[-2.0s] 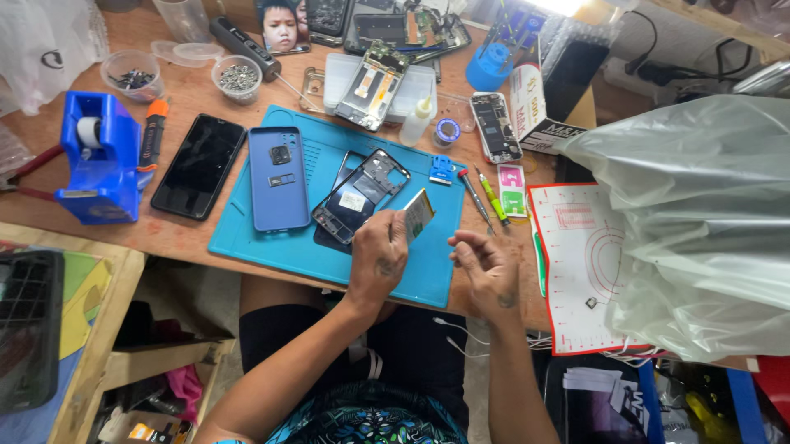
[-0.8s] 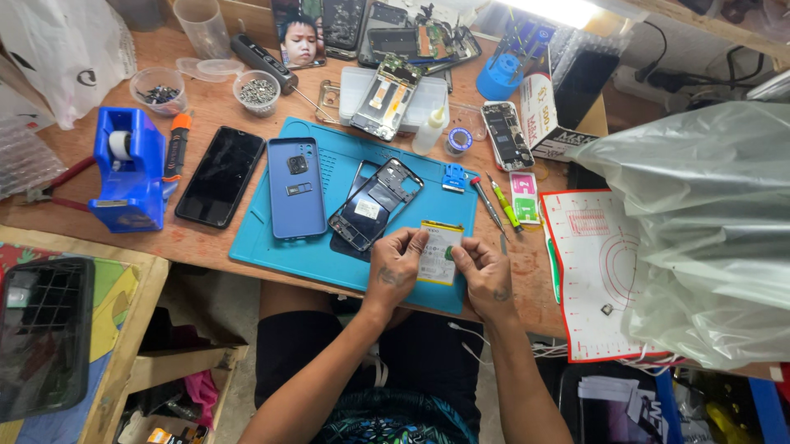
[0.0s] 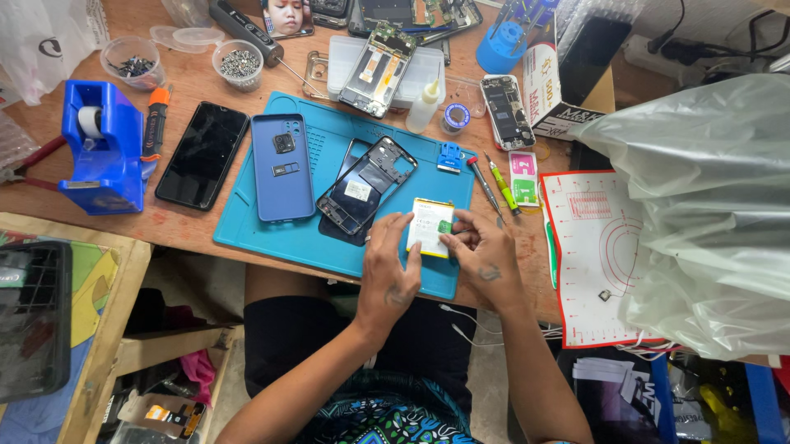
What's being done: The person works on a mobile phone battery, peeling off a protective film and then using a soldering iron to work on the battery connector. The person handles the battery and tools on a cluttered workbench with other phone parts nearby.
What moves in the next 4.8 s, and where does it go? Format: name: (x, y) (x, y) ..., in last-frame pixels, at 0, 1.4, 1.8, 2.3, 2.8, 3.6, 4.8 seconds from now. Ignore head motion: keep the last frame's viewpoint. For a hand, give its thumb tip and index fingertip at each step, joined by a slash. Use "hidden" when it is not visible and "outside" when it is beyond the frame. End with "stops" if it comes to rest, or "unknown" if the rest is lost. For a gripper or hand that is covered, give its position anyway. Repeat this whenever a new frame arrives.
white phone battery with yellow edges: (431, 228) (428, 228) (437, 231) (445, 241) (446, 256) (445, 253) (438, 240)
left hand: (417, 245)/(410, 215) (421, 233)/(409, 194) (427, 215)/(419, 188) (419, 230)/(420, 225) (421, 224)/(423, 228) (415, 235)/(415, 236) (419, 223)/(415, 213)
right hand: (444, 238)/(456, 213) (432, 241)/(449, 225) (432, 258)/(452, 225) (463, 240)/(460, 226) (465, 247)/(457, 235) (461, 238)/(455, 226) (447, 236)/(455, 226)

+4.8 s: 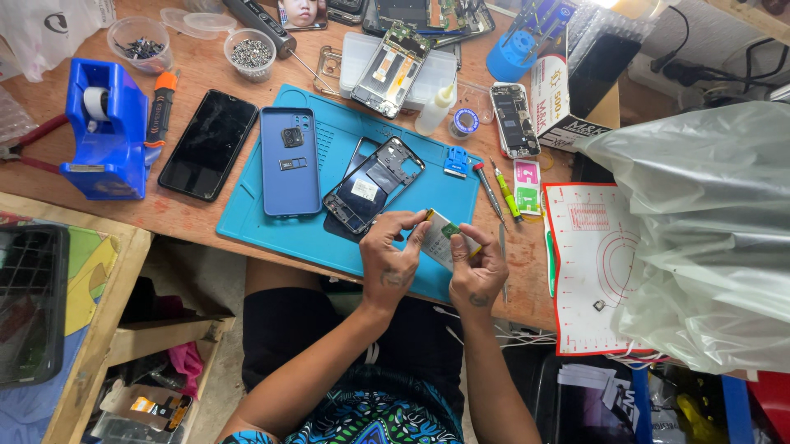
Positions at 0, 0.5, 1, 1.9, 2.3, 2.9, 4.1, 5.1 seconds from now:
left hand: (429, 223)/(425, 213) (426, 219)/(423, 218) (432, 212)/(428, 212) (442, 214)/(437, 204) (442, 213)/(438, 206) (441, 212)/(434, 210) (448, 227)/(444, 212) (451, 223)/(437, 233)
right hand: (454, 237)/(462, 227) (451, 243)/(459, 232) (456, 237)/(467, 228) (460, 238)/(471, 228) (459, 239)/(471, 230) (457, 241)/(469, 230) (467, 238)/(478, 228) (463, 236)/(479, 225)

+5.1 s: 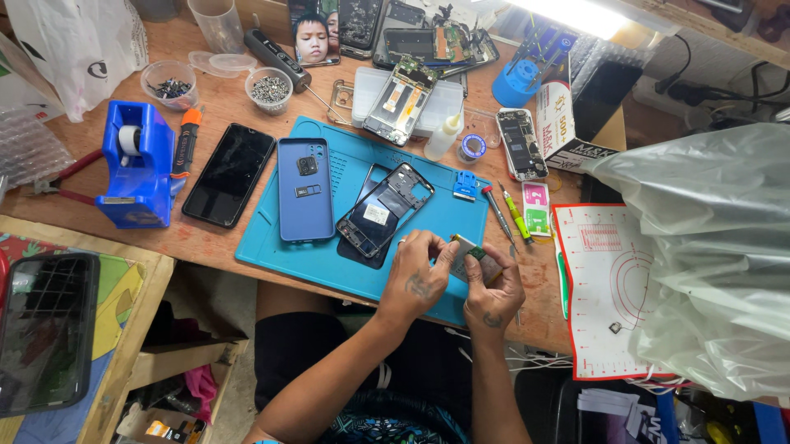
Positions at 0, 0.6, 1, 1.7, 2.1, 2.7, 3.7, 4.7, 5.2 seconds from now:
white phone battery with yellow edges: (463, 257) (476, 260) (485, 261) (493, 262) (491, 262) (492, 263) (506, 259) (490, 260) (475, 267)
left hand: (456, 246)/(442, 255) (449, 238)/(447, 229) (460, 260)/(463, 246) (470, 255)/(469, 247) (469, 258)/(461, 260) (463, 244)/(462, 264) (462, 251)/(467, 259) (460, 257)/(464, 266) (436, 233)/(437, 239)
right hand: (469, 258)/(484, 246) (477, 257)/(491, 247) (487, 259)/(503, 247) (495, 258)/(513, 251) (495, 261)/(512, 253) (503, 262)/(521, 257) (522, 260)/(534, 255) (510, 258)/(516, 250) (490, 256)/(489, 245)

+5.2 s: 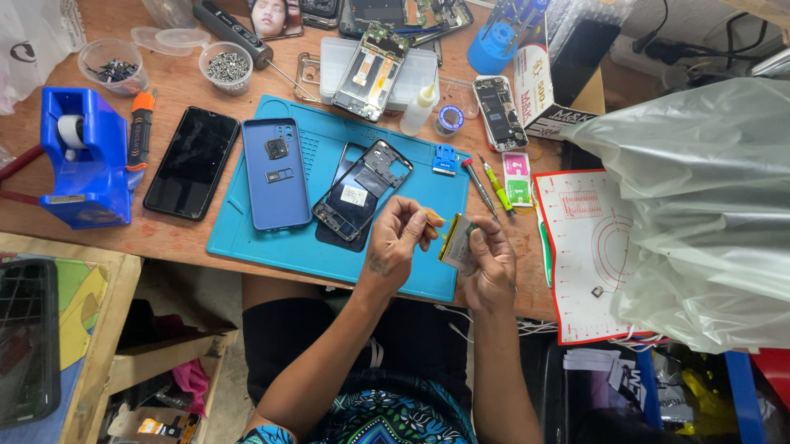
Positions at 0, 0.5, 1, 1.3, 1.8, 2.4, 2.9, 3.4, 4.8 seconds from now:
white phone battery with yellow edges: (463, 244) (456, 249) (457, 260) (476, 265) (489, 247) (482, 244) (459, 259) stops
thin yellow tape strip: (433, 218) (435, 222) (435, 223) (449, 225) (461, 267) hidden hidden hidden hidden
left hand: (422, 212)/(423, 218) (429, 217)/(425, 219) (428, 198)/(426, 204) (430, 205)/(425, 213) (448, 277)/(444, 277) (402, 345)/(400, 340) (426, 256)/(427, 226) (433, 228)/(436, 217) (432, 242)/(431, 241)
right hand: (478, 232)/(477, 221) (468, 237)/(467, 223) (465, 249)/(465, 233) (487, 248)/(483, 236) (503, 236)/(497, 224) (496, 233)/(494, 221) (473, 251)/(474, 231) (465, 254)/(469, 234) (463, 255)/(470, 237)

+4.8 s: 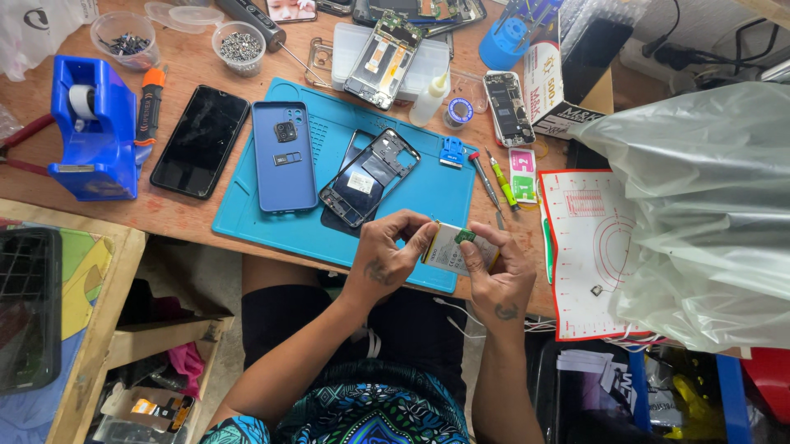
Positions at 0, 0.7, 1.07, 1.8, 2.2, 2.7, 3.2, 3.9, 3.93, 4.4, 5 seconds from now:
white phone battery with yellow edges: (458, 250) (486, 244) (481, 243) (471, 244) (468, 245) (466, 243) (483, 236) (498, 243) (498, 243) (488, 244) (486, 237)
left hand: (434, 229)/(433, 229) (450, 246)/(447, 240) (445, 244)/(442, 243) (435, 226)/(434, 230) (442, 221)/(438, 228) (436, 220)/(442, 227) (441, 215)/(445, 225) (440, 248)/(440, 241) (440, 248)/(439, 240) (442, 241)/(432, 241) (434, 246)/(427, 235)
right hand: (464, 245)/(472, 227) (493, 238)/(506, 223) (490, 237)/(501, 223) (479, 240)/(490, 222) (475, 241)/(486, 222) (471, 236)/(484, 210) (489, 254)/(485, 229) (480, 254)/(497, 234) (478, 253)/(496, 235) (470, 249)/(481, 238) (469, 244)/(480, 231)

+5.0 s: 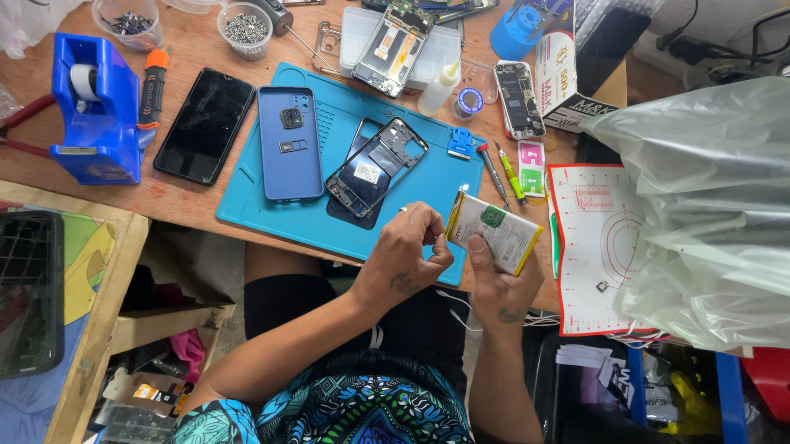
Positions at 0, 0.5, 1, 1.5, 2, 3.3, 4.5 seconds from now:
white phone battery with yellow edges: (494, 233) (498, 230) (501, 236) (498, 238) (527, 229) (496, 239) (498, 241)
left hand: (441, 241)/(434, 230) (443, 249)/(439, 244) (446, 236)/(448, 229) (453, 235)/(441, 239) (447, 225)/(439, 222) (459, 215)/(460, 220) (455, 218)/(445, 216)
right hand: (477, 240)/(487, 227) (494, 239)/(502, 217) (490, 245)/(500, 225) (483, 247)/(491, 233) (512, 233)/(526, 212) (495, 249)/(493, 225) (476, 248)/(495, 234)

